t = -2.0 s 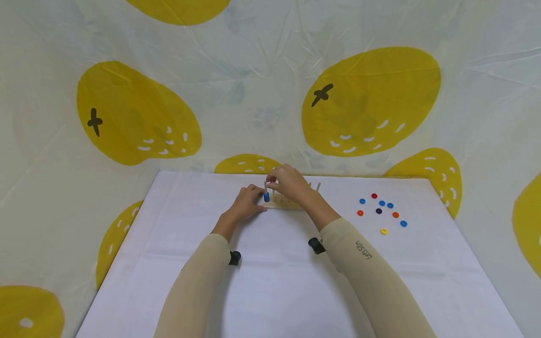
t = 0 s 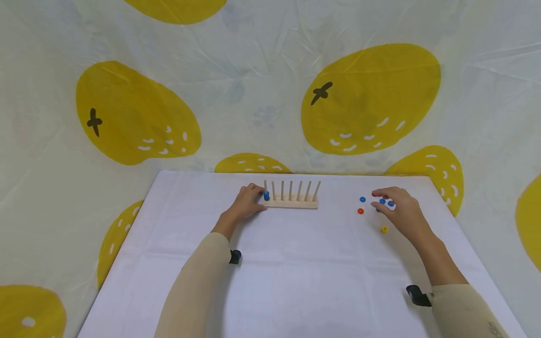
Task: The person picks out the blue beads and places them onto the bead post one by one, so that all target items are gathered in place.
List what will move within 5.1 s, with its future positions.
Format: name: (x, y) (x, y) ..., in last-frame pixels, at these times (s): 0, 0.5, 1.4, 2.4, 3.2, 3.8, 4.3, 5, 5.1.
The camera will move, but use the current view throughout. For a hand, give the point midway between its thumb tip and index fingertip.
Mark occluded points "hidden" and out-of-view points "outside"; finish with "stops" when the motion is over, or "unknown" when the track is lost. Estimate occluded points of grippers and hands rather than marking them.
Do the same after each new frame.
blue bead: (404, 222) (404, 222) (405, 222) (397, 213) (355, 190) (312, 177) (292, 174) (267, 177) (266, 177)
right hand: (380, 201) (407, 213) (410, 225) (403, 216) (361, 194) (318, 179) (296, 177) (272, 179) (271, 180)

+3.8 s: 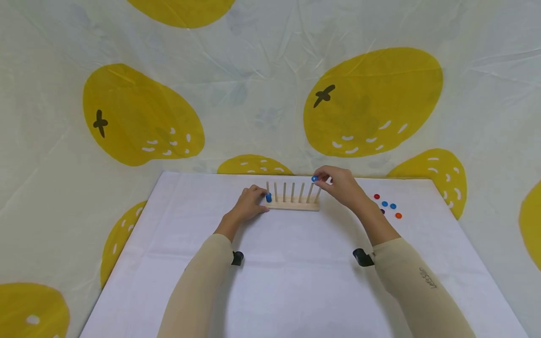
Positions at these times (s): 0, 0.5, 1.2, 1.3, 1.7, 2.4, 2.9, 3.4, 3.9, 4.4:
blue bead: (314, 178) (294, 175) (270, 178) (268, 179) (267, 182) (268, 184) (268, 193) stops
right hand: (320, 181) (298, 178) (275, 181) (273, 181) (273, 185) (273, 186) (274, 186) (282, 182) (310, 178) (353, 183)

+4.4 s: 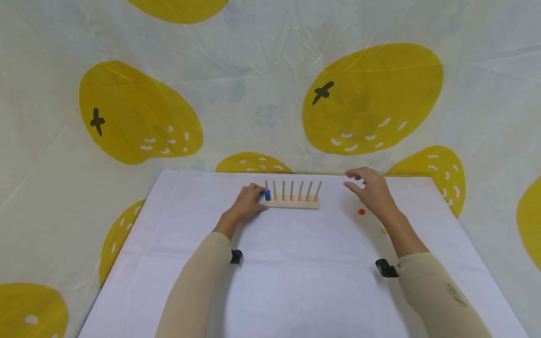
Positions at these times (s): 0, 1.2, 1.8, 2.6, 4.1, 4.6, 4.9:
blue bead: hidden (364, 198) (364, 197) (356, 191) (289, 173) (277, 174) (269, 176)
right hand: (352, 180) (370, 200) (370, 201) (361, 193) (293, 175) (281, 175) (274, 178)

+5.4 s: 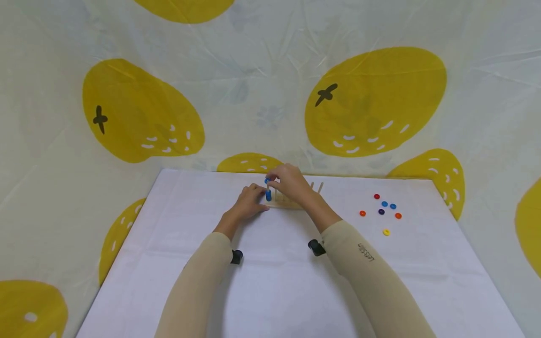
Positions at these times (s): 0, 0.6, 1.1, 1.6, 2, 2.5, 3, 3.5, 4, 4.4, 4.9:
blue bead: (385, 204) (385, 204) (385, 204) (385, 204) (385, 204) (385, 204) (385, 204) (385, 203) (385, 203) (386, 200) (378, 193)
right hand: (272, 183) (273, 183) (275, 183) (301, 176) (334, 176) (378, 191) (389, 197) (390, 205) (390, 205) (390, 204) (383, 196)

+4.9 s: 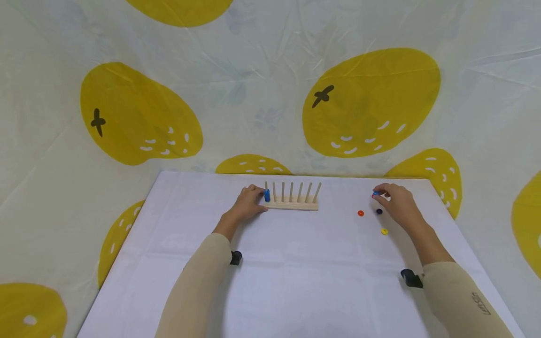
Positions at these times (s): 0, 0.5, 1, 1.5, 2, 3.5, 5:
blue bead: (375, 193) (349, 182) (313, 176) (281, 176) (268, 177) (266, 182) (267, 189)
right hand: (381, 196) (354, 185) (316, 178) (285, 178) (273, 181) (271, 184) (324, 172)

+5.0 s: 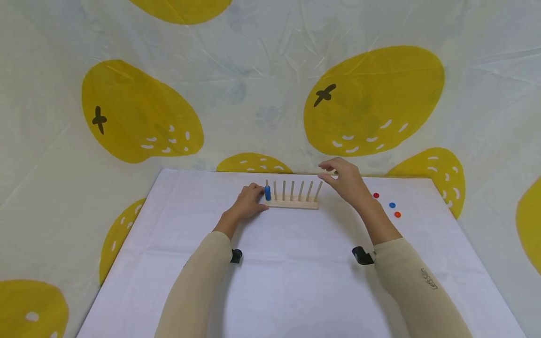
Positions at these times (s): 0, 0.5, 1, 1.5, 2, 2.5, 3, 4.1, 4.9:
blue bead: (392, 205) (392, 205) (392, 205) (392, 206) (392, 206) (391, 204) (382, 196) (316, 173) (275, 176)
right hand: (326, 172) (367, 185) (395, 198) (398, 207) (398, 209) (397, 207) (388, 199) (321, 176) (280, 177)

